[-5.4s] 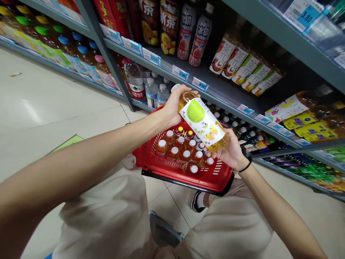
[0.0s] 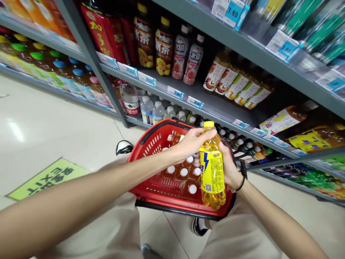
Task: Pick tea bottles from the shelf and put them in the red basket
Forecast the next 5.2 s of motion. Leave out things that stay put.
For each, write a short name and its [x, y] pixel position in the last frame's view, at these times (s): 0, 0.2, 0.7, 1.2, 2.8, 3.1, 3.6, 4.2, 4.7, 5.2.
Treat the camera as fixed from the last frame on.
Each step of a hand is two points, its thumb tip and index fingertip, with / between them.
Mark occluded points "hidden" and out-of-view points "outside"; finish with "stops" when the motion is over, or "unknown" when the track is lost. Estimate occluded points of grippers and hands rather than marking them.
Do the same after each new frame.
yellow drink bottle with yellow cap: [212, 167] [208, 152] [200, 146] [200, 147] [208, 160] [200, 156] [203, 156] [190, 148] [192, 144] [195, 141]
left hand: [219, 132]/[215, 141] [215, 124]/[213, 129] [205, 108]/[212, 127] [204, 108]/[213, 133] [207, 118]/[210, 130] [209, 123]/[208, 130] [207, 119]/[207, 126] [195, 118]/[194, 120] [192, 114]/[191, 116] [189, 112]/[189, 115]
right hand: [217, 140]/[196, 149] [216, 140]/[195, 155] [206, 150]/[193, 153] [206, 151]/[195, 150] [210, 157]/[200, 187] [204, 153]/[187, 168] [210, 156]/[194, 179] [198, 161]/[193, 155] [191, 172]/[205, 157] [209, 153]/[197, 156]

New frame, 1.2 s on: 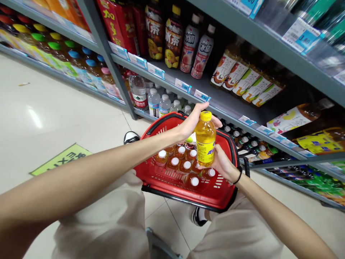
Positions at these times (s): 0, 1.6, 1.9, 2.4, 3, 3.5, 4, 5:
yellow drink bottle with yellow cap: [205, 140] [213, 152] [205, 148] [208, 149] [196, 140] [198, 137] [200, 134] [195, 138]
left hand: [212, 100]/[220, 126] [215, 110]/[216, 123] [216, 116]/[214, 123] [214, 111]/[214, 119] [202, 110]/[201, 113] [199, 106]/[198, 108] [196, 104]/[196, 107] [198, 109]/[197, 111]
right hand: [210, 145]/[200, 143] [214, 149]/[203, 177] [209, 147]/[191, 159] [214, 149]/[197, 170] [202, 153]/[198, 148] [195, 163]/[209, 150] [214, 146]/[201, 148] [191, 162]/[197, 150]

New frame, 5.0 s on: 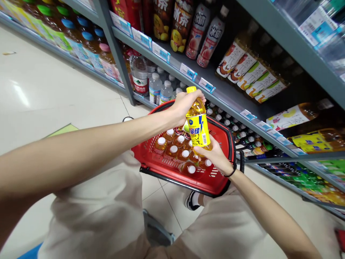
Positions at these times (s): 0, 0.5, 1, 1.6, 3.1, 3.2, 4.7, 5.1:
yellow drink bottle with yellow cap: [198, 124] [201, 123] [203, 123] [209, 136] [200, 143] [200, 144] [198, 149] [206, 159]
left hand: [204, 96]/[203, 98] [208, 94]/[206, 97] [206, 87]/[203, 93] [214, 100]/[212, 106] [210, 119]/[194, 123] [207, 120]/[192, 122] [203, 129]/[195, 127] [208, 153]/[204, 146]
right hand: [193, 147]/[198, 138] [202, 144]/[198, 139] [214, 133]/[194, 141] [217, 142]/[201, 152] [199, 142]/[189, 143] unknown

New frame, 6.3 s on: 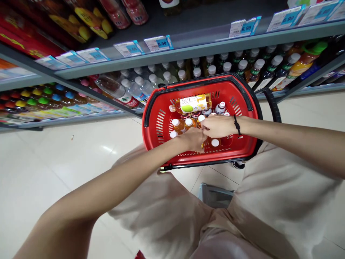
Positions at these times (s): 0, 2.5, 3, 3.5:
yellow drink bottle with yellow cap: [202, 146] [195, 146] [197, 146] [194, 144]
left hand: [203, 151]/[201, 142] [195, 151]/[193, 149] [196, 150]/[197, 147] [194, 148]/[192, 148]

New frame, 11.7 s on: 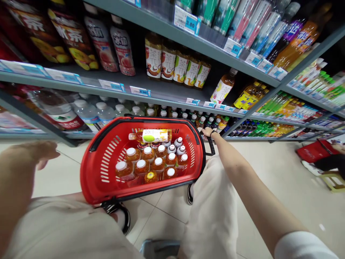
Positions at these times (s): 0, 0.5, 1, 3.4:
red shopping basket: hidden hidden [149, 157] [160, 157]

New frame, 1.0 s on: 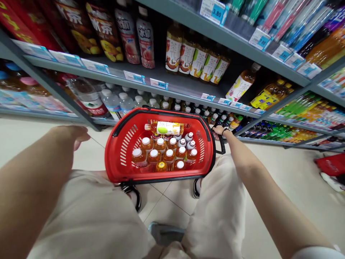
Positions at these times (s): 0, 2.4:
red shopping basket: [161, 147] [171, 149]
right hand: [210, 130]/[212, 134] [202, 129]/[206, 124]

